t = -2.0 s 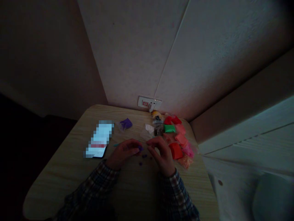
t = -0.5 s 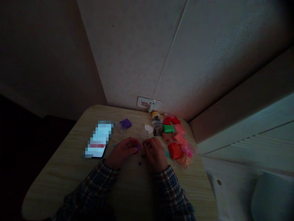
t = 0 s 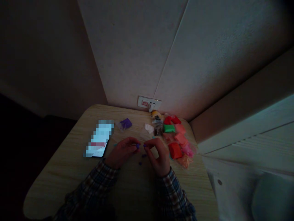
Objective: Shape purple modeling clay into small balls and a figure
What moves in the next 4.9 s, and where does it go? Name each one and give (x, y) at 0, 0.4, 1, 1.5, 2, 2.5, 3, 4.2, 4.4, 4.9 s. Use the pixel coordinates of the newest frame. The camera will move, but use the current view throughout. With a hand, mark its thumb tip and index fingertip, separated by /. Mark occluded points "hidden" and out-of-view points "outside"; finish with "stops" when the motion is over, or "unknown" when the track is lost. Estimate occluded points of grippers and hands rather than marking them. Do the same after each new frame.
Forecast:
small purple clay ball: (140, 163) (140, 163) (140, 163) (140, 163) (140, 163) (140, 163) (140, 163) (140, 163) (140, 162) (145, 149)
right hand: (147, 147)/(145, 146) (146, 149)/(142, 146) (144, 149)/(141, 146) (145, 149)/(143, 148) (144, 150)/(141, 148) (151, 145)/(146, 145) (149, 149)/(145, 148) (142, 166)/(138, 161) (142, 165)/(138, 162) (146, 150)/(145, 149)

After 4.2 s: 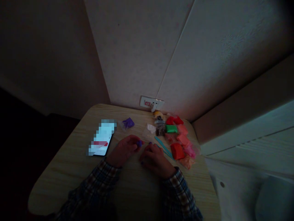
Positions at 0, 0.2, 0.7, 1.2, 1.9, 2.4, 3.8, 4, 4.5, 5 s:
purple clay figure: (140, 144) (139, 144) (140, 145) (141, 146) (140, 146) (141, 148) (144, 152) (143, 151) (144, 151) (141, 148)
small purple clay ball: (142, 163) (142, 162) (148, 149) (149, 149) (149, 148) (149, 150) (147, 151) (146, 151) hidden hidden
left hand: (138, 146)/(138, 141) (141, 151)/(139, 143) (139, 147)/(141, 142) (139, 146)/(142, 140) (139, 146)/(142, 142) (141, 148)/(142, 143) (143, 152)/(145, 148) (143, 152)/(144, 147) (142, 152)/(144, 147) (142, 148)/(142, 147)
right hand: (144, 166)/(140, 161) (143, 165)/(140, 161) (149, 150)/(147, 149) (150, 150)/(148, 147) (150, 149)/(149, 147) (150, 149)/(149, 147) (148, 152)/(146, 150) (147, 153)/(146, 150) (147, 153)/(147, 150) (159, 145)/(156, 142)

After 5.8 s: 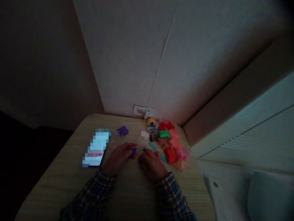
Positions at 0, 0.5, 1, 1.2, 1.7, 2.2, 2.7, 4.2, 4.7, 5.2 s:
purple clay figure: (134, 151) (134, 152) (135, 152) (136, 153) (138, 157) (138, 158) (139, 158) (136, 155) stops
small purple clay ball: (144, 149) (144, 149) (144, 149) (144, 149) (144, 149) (144, 149) (144, 149) (146, 149) (144, 156) (141, 159)
left hand: (134, 151)/(136, 146) (133, 151)/(135, 148) (134, 152)/(136, 148) (135, 153)/(138, 149) (138, 159)/(141, 152) (138, 159)/(140, 153) (139, 160)/(140, 154) (136, 155)/(137, 152) (136, 157)/(135, 152) (137, 158)/(137, 152)
right hand: (143, 164)/(140, 161) (143, 161)/(140, 159) (146, 157)/(143, 153) (145, 158)/(145, 156) (144, 160)/(144, 158) (143, 161)/(144, 156) (143, 161)/(144, 156) (147, 152)/(146, 150) (145, 158)/(144, 155) (143, 162)/(143, 159)

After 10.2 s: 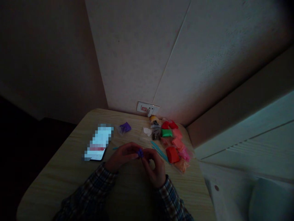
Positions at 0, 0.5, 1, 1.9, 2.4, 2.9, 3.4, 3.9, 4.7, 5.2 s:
left hand: (139, 156)/(141, 149) (138, 154)/(140, 147) (138, 153)/(138, 150) (136, 150)/(138, 146) (138, 154)/(139, 148) (139, 155)/(142, 148) (140, 156)/(142, 150) (140, 157)/(142, 150) (138, 154)/(142, 147) (137, 152)/(140, 144)
right hand: (143, 158)/(142, 153) (142, 159)/(142, 154) (143, 157)/(142, 155) (145, 158)/(144, 157) (146, 157)/(145, 156) (146, 156)/(149, 153) (146, 157)/(148, 154) (146, 158)/(148, 155) (149, 154)/(150, 152) (147, 161)/(148, 161)

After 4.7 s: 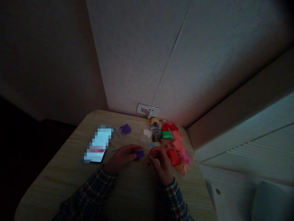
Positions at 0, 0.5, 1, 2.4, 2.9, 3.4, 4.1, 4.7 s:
small purple clay ball: (149, 164) (147, 162) (147, 156) (145, 157) hidden hidden hidden hidden
left hand: (138, 155)/(142, 149) (137, 154)/(140, 146) (137, 154)/(141, 148) (139, 154)/(143, 152) (141, 155)/(144, 154) (141, 156)/(143, 154) (141, 158)/(145, 155) (141, 159)/(145, 157)
right hand: (149, 156)/(150, 153) (147, 163)/(148, 163) (148, 158)/(148, 157) (148, 159)/(147, 157) (145, 160)/(145, 159) (145, 160)/(145, 160) (145, 160)/(144, 156) (145, 162)/(143, 153)

